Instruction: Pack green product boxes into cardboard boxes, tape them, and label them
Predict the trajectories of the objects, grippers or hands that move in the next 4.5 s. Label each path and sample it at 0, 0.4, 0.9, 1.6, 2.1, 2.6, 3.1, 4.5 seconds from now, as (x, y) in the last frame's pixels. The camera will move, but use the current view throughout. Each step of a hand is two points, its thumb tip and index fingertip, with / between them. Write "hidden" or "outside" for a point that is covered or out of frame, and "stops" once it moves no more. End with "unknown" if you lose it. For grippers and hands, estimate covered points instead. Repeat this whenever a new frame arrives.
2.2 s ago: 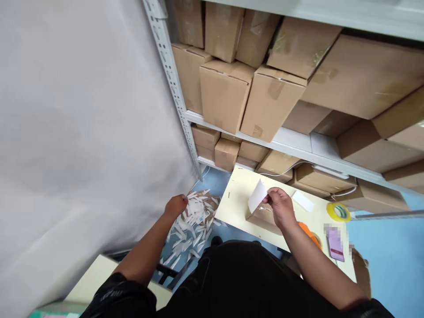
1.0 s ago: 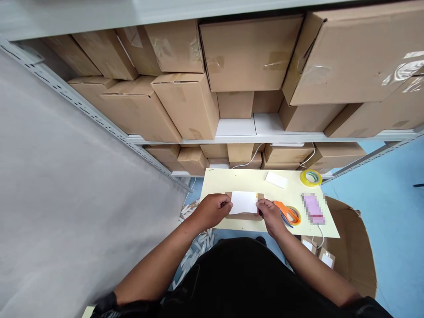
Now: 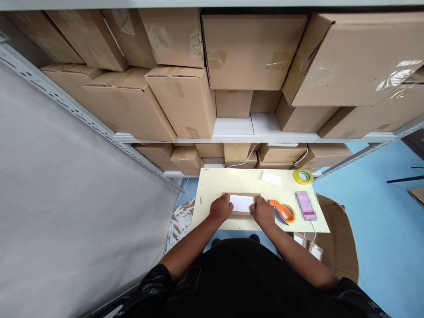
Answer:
white shipping label: (241, 204) (240, 205) (233, 198) (278, 196) (376, 218) (408, 248) (390, 233) hidden
small taped cardboard box: (241, 206) (239, 206) (232, 200) (273, 197) (369, 219) (405, 249) (383, 226) hidden
left hand: (230, 203)/(229, 200) (227, 206)/(228, 197) (222, 202)/(220, 197) (259, 188)/(257, 177) (359, 201)/(353, 191) (401, 230)/(400, 219) (338, 200)/(332, 197) (223, 225)/(221, 222)
right hand: (255, 204)/(255, 202) (254, 207)/(252, 201) (250, 203)/(252, 196) (302, 214)/(301, 205) (416, 251)/(405, 241) unknown

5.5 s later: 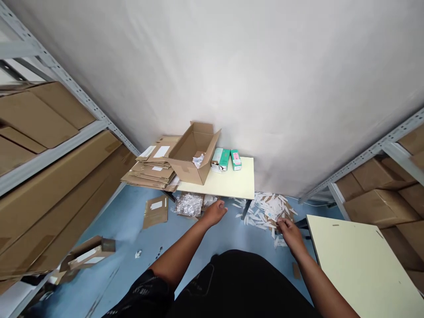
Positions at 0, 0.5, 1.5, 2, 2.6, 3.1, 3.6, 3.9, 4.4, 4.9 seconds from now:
green product box: (236, 160) (236, 160) (238, 167) (239, 184) (331, 265) (370, 277) (395, 297) (399, 301) (409, 306) (398, 300)
left hand: (228, 209)/(226, 205) (212, 198)/(212, 197) (223, 186)/(223, 187) (237, 192)/(246, 191) (331, 253)/(325, 251) (372, 276)/(362, 264) (372, 292)/(389, 291) (375, 296)/(401, 294) (421, 306)/(401, 294) (403, 291)/(392, 282)

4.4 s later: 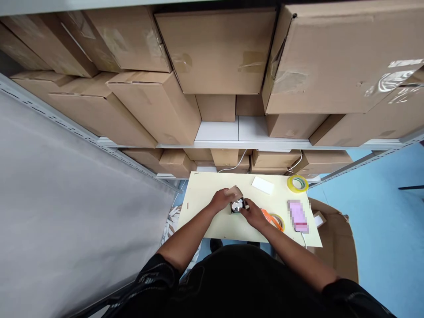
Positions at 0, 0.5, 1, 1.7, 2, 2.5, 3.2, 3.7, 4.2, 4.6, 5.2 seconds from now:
green product box: (237, 203) (235, 205) (234, 206) (234, 208) (234, 208) (232, 210) (227, 187) (224, 189) stops
white cylindrical bottle: (238, 205) (236, 205) (236, 205) (236, 206) (237, 205) (234, 204) (238, 192) (241, 196) (236, 197) (231, 203) (238, 198)
left hand: (236, 194)/(233, 198) (231, 193)/(228, 191) (225, 203)/(225, 194) (235, 218)/(239, 197) (234, 218)/(237, 201) (235, 219)/(234, 200) (228, 196)/(225, 179) (225, 196)/(222, 176) (235, 213)/(230, 185) (228, 214)/(238, 198) (231, 206)/(242, 201)
right hand: (240, 208)/(241, 204) (241, 208)/(240, 200) (235, 209)/(241, 202) (235, 211)/(239, 201) (235, 210)/(239, 202) (236, 205)/(241, 198) (249, 192)/(255, 190) (251, 196)/(256, 193) (243, 191)/(251, 190) (242, 188)/(233, 187) (244, 187)/(239, 183)

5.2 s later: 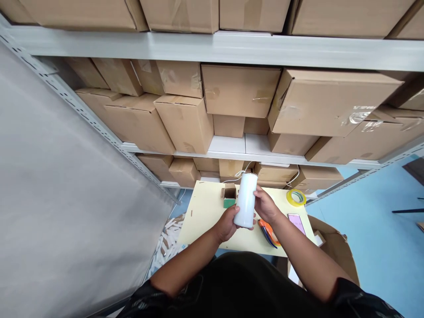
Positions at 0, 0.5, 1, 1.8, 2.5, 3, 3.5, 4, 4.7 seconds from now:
white cylindrical bottle: (246, 201) (249, 198) (260, 200) (265, 198) (240, 207) (237, 220) (240, 225) (246, 227) (244, 184)
left hand: (240, 206)/(248, 205) (242, 204)/(250, 202) (261, 212)/(262, 200) (273, 210)/(263, 197) (234, 220)/(238, 209) (223, 232)/(238, 220) (229, 229)/(245, 227) (234, 232)/(243, 234) (230, 200)/(230, 189)
right hand: (253, 190)/(247, 187) (257, 186)/(248, 189) (265, 192)/(259, 190) (270, 191)/(264, 184) (243, 200)/(244, 191) (239, 213)/(242, 204) (245, 215)/(246, 206) (248, 216)/(250, 208) (243, 182)/(250, 176)

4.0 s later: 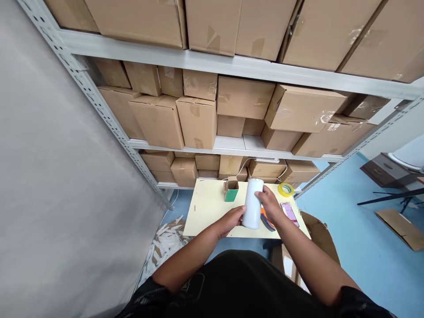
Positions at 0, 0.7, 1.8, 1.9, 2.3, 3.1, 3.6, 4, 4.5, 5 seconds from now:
green product box: (231, 190) (231, 190) (233, 189) (233, 190) (233, 189) (231, 189) (231, 190) (232, 190) (227, 188) (223, 186)
white cylindrical bottle: (253, 203) (246, 173) (235, 185) (235, 186) (235, 185) (232, 187) (232, 188) (233, 187) (227, 186) (225, 182)
left hand: (244, 207)/(250, 211) (233, 191)/(231, 182) (234, 192)/(230, 182) (234, 192)/(231, 182) (234, 191)/(233, 181) (232, 193)/(231, 181) (229, 191)/(222, 186) (227, 188)/(225, 189) (224, 190)/(223, 187) (221, 188)/(210, 183)
right hand: (255, 192)/(255, 189) (246, 171)/(250, 167) (233, 190)/(236, 183) (233, 191)/(236, 183) (232, 189)/(239, 178) (231, 189)/(235, 183) (236, 192)/(236, 185) (236, 192)/(236, 186) (228, 193)/(229, 185) (226, 185)/(227, 177)

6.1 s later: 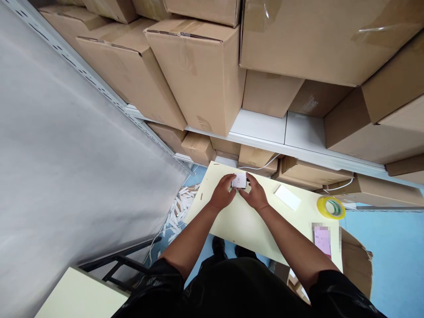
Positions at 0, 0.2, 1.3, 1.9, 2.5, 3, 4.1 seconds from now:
green product box: (239, 182) (239, 182) (239, 183) (239, 183) (236, 183) (217, 165) (217, 167)
left hand: (235, 189)/(238, 176) (234, 188)/(238, 177) (235, 189)/(237, 181) (235, 192)/(230, 176) (233, 192)/(229, 183) (214, 174)/(215, 167) (200, 246)/(202, 239)
right hand: (239, 189)/(245, 173) (244, 182)/(245, 175) (245, 181)/(246, 186) (248, 183)/(250, 176) (238, 192)/(240, 185) (221, 175)/(223, 171) (245, 214)/(246, 213)

